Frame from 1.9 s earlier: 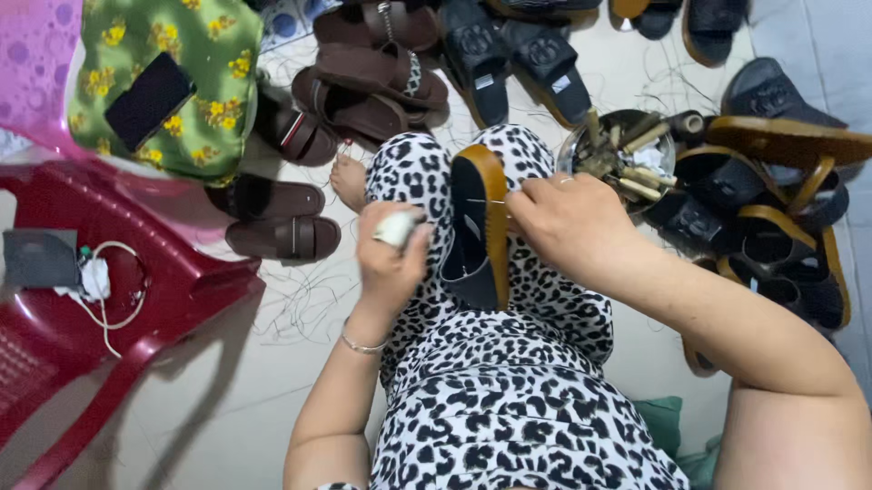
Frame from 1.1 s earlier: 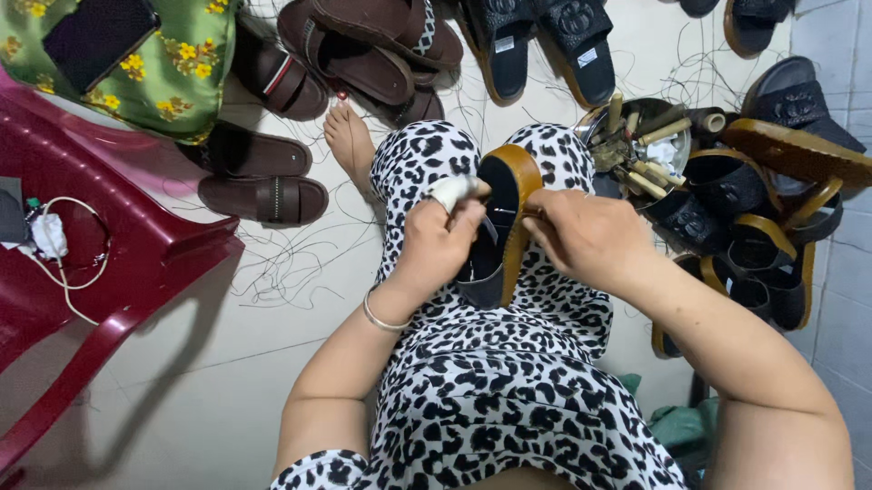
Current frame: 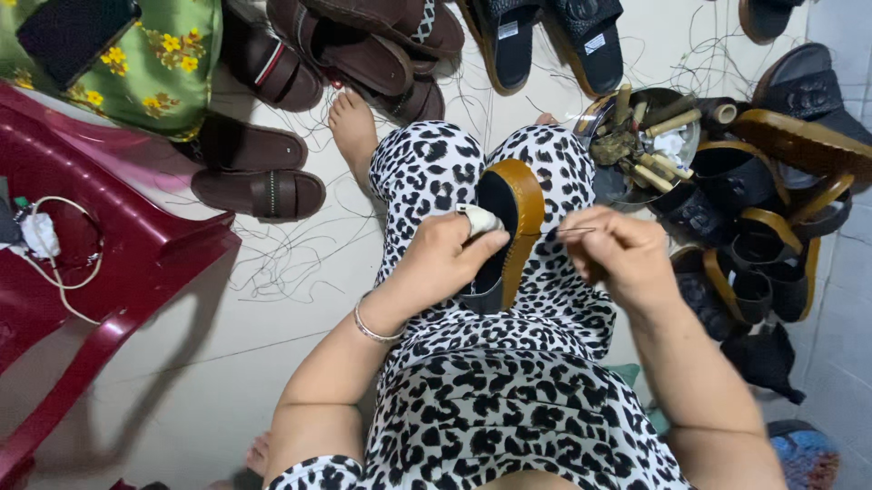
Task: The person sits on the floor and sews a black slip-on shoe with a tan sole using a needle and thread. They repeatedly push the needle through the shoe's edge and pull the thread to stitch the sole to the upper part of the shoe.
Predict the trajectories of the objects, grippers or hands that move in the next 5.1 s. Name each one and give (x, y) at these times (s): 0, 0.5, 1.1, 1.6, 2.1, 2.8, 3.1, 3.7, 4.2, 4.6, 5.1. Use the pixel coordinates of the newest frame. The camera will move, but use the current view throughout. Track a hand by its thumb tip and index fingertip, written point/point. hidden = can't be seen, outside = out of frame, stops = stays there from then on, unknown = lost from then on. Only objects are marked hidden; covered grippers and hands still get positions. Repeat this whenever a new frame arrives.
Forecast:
stitching awl needle with handle: (578, 231) (622, 243) hidden hidden hidden (578, 237) (563, 231) (545, 225) (537, 218) (530, 219) (530, 218)
thin dark sewing thread: (548, 234) (552, 244) (528, 255) (476, 249) (456, 185) (552, 235) (353, 203) (505, 224) (499, 222) (505, 215) (501, 214)
left hand: (500, 238)/(481, 241) (502, 215)/(485, 223) (495, 207)/(479, 223) (460, 257)/(467, 254) (367, 177)/(421, 151) (544, 251)/(529, 229) (243, 169)/(253, 188) (519, 255)/(502, 148) (525, 244)/(505, 149) (524, 252)/(500, 196) (505, 222)/(514, 205)
right hand: (588, 234)/(572, 243) (605, 252)/(590, 271) (550, 265)/(548, 294) (847, 133)/(834, 125) (537, 262)/(531, 238) (574, 245)/(559, 247) (596, 246)/(583, 196) (578, 250)/(545, 215) (558, 232)/(551, 210) (538, 228)/(546, 211) (542, 228)/(541, 201)

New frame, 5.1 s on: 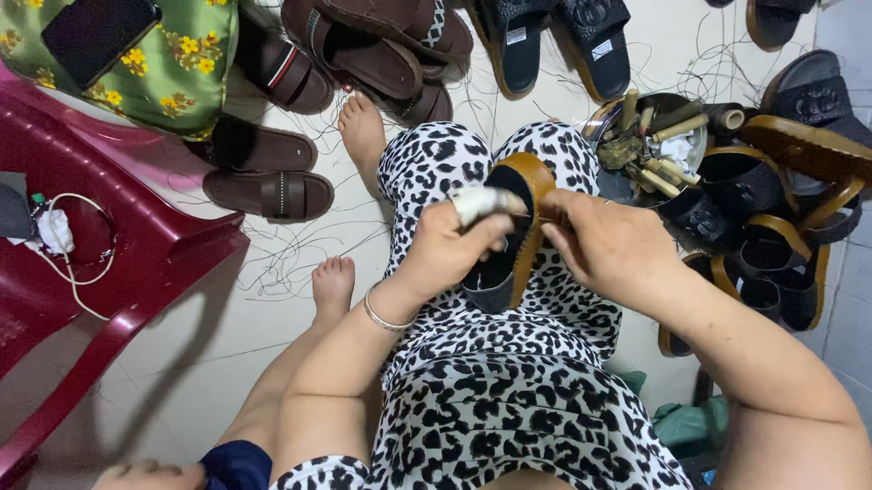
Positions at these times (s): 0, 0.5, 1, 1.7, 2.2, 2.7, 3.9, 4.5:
stitching awl needle with handle: (537, 218) (530, 216) (535, 219) (611, 227) hidden hidden hidden (549, 216)
thin dark sewing thread: (508, 213) (503, 211) (515, 217) (559, 237) (505, 237) (485, 254) (362, 192) (508, 216)
left hand: (512, 220)/(521, 204) (486, 204)/(487, 211) (506, 220)/(507, 201) (510, 222)/(501, 217) (496, 219)/(512, 210) (466, 254)/(458, 258) (280, 152)/(281, 171) (530, 245)/(517, 151)
right hand: (548, 228)/(548, 201) (554, 228)/(538, 202) (549, 227)/(540, 201) (594, 229)/(585, 249) (529, 254)/(512, 239) (850, 136)/(868, 125) (603, 242)/(578, 186) (589, 243)/(556, 207)

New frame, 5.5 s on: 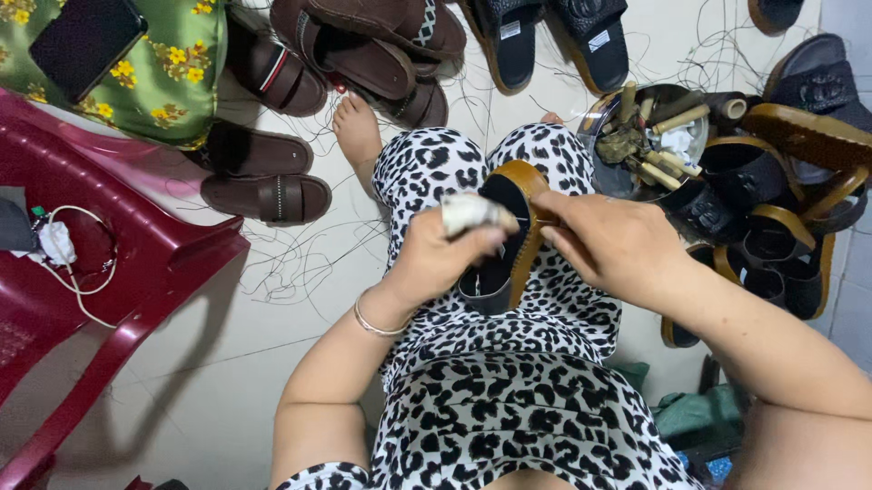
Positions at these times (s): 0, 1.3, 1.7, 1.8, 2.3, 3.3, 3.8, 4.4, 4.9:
black slip-on sandal with tan sole: (505, 238) (510, 238) (504, 238) (504, 238) (504, 238) (504, 238) (504, 229) (511, 218) (520, 234)
stitching awl needle with handle: (537, 222) hidden hidden hidden (609, 194) (542, 221) (550, 214) (535, 218) (563, 229)
thin dark sewing thread: hidden hidden (488, 245) (479, 232) (428, 161) (476, 201) (498, 219) hidden hidden
left hand: (508, 239)/(514, 217) (480, 250)/(503, 204) (456, 257)/(476, 242) (442, 220)/(481, 192) (301, 84)/(357, 88) (489, 219)/(465, 145) (530, 244)/(509, 158) (518, 280)/(525, 255) (520, 223)/(529, 202)
right hand: (549, 230)/(540, 200) (606, 229)/(567, 214) (780, 123)/(781, 109) (634, 192)/(637, 147) (615, 160)/(597, 206) (586, 247)/(549, 212) (554, 224)/(560, 201) (552, 223)/(562, 218) (618, 238)/(569, 209)

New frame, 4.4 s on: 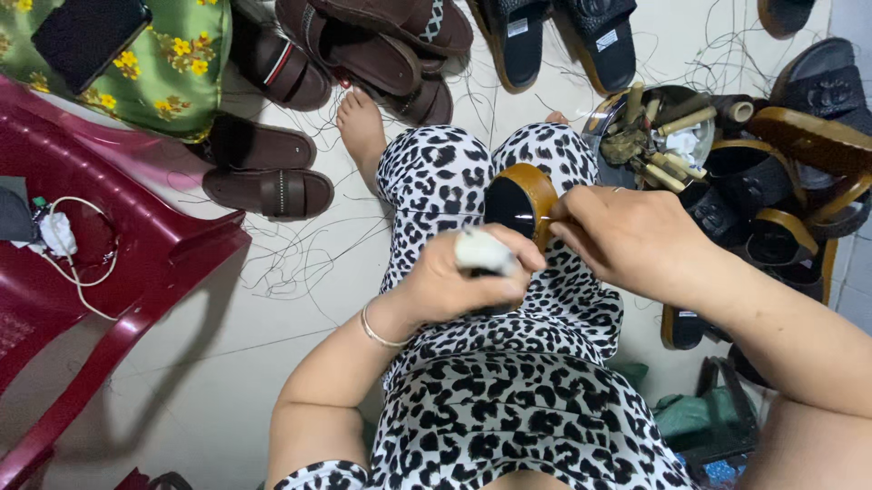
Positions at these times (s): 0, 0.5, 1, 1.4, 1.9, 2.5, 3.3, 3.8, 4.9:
black slip-on sandal with tan sole: (518, 218) (527, 234) (514, 236) (516, 245) (518, 240) (521, 248) (521, 248) (521, 248) (507, 232)
stitching awl needle with handle: (542, 218) (570, 229) (591, 235) (610, 240) hidden hidden (650, 216) (555, 222) (542, 214)
thin dark sewing thread: hidden hidden (586, 229) (567, 230) (505, 244) (530, 232) (567, 213) (389, 197) hidden
left hand: (524, 281)/(532, 256) (526, 222)/(536, 202) (509, 209)/(468, 235) (511, 213)/(491, 216) (494, 231)/(511, 212) (462, 207)/(496, 213) (532, 224)/(528, 193) (327, 163)/(303, 152) (537, 239)/(514, 161)
right hand: (559, 224)/(570, 218) (625, 239)/(576, 209) (683, 234)/(690, 273) (596, 238)/(592, 258) (526, 256)/(510, 243) (686, 138)/(701, 119) (590, 211)/(581, 186) (588, 241)/(554, 199) (561, 217)/(544, 193)

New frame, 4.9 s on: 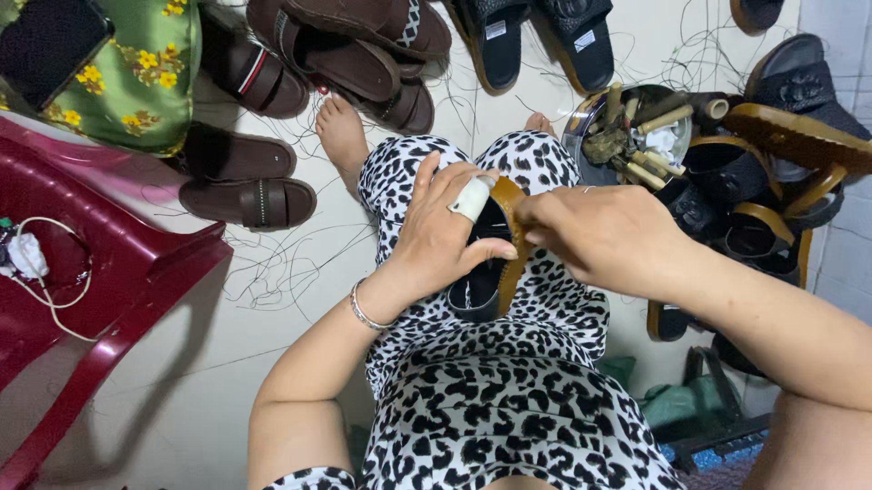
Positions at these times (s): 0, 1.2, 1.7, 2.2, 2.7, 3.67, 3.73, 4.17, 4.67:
black slip-on sandal with tan sole: (492, 249) (517, 262) (514, 264) (508, 265) (497, 275) (496, 259) (496, 259) (496, 259) (506, 271)
stitching awl needle with handle: (526, 229) (572, 243) (577, 253) (587, 258) (584, 273) (590, 236) (590, 234) (592, 220) (613, 240)
thin dark sewing thread: hidden (531, 254) (552, 253) (550, 252) (488, 252) (466, 207) (367, 187) (438, 186) (404, 253)
left hand: (522, 253)/(496, 176) (507, 242)/(511, 206) (523, 263)/(490, 270) (506, 244)/(494, 248) (470, 243)/(480, 254) (378, 182)/(440, 179) (296, 140)/(363, 124) (327, 108)/(375, 115) (244, 247)/(307, 271)
right hand: (544, 232)/(527, 209) (603, 254)/(558, 227) (611, 270)/(583, 248) (577, 261)/(574, 266) (531, 263)/(510, 252) (557, 264)/(544, 257) (569, 267)/(558, 274) (609, 141)/(591, 196) (519, 253)/(528, 168)

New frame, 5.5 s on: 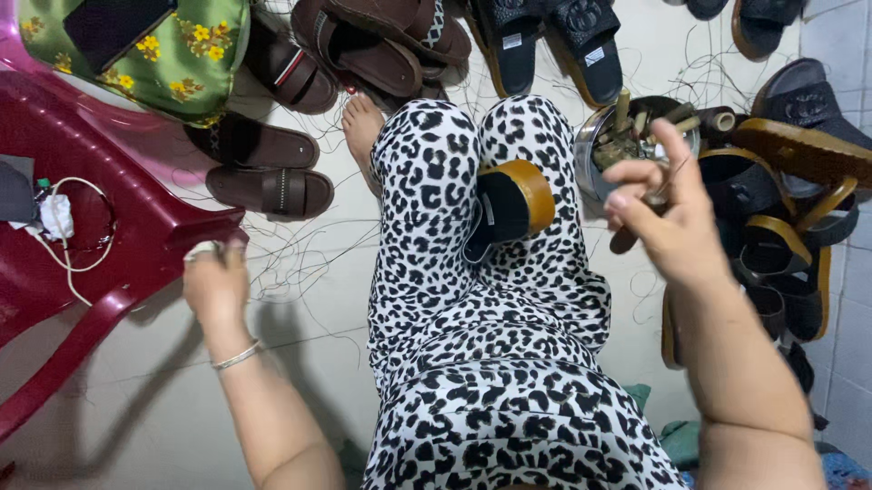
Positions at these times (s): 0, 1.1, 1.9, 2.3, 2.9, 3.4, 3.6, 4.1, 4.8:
black slip-on sandal with tan sole: (507, 210) (512, 188) (522, 183) (532, 189) (525, 191) stops
stitching awl needle with handle: (643, 215) (543, 209) (550, 211) (555, 213) (585, 221) (614, 233) (608, 219) (563, 229) (584, 219)
thin dark sewing thread: (341, 238) hidden hidden (536, 213) (552, 222) (555, 222) (554, 226) (537, 228) (550, 218)
left hand: (232, 245)/(225, 252) (533, 235)/(509, 154) (527, 238)/(534, 217) (530, 237)/(533, 212) (525, 218)/(516, 201) (515, 222)/(505, 218) (508, 218)/(500, 216) (522, 228)/(510, 214) (507, 226)/(501, 222)
right hand: (611, 198)/(645, 127) (571, 219)/(555, 197) (567, 211)/(560, 203) (584, 220)/(568, 210) (575, 225)/(575, 226) (575, 237)/(577, 250) (570, 225)/(578, 222) (551, 233)/(560, 241) (563, 216)/(560, 220)

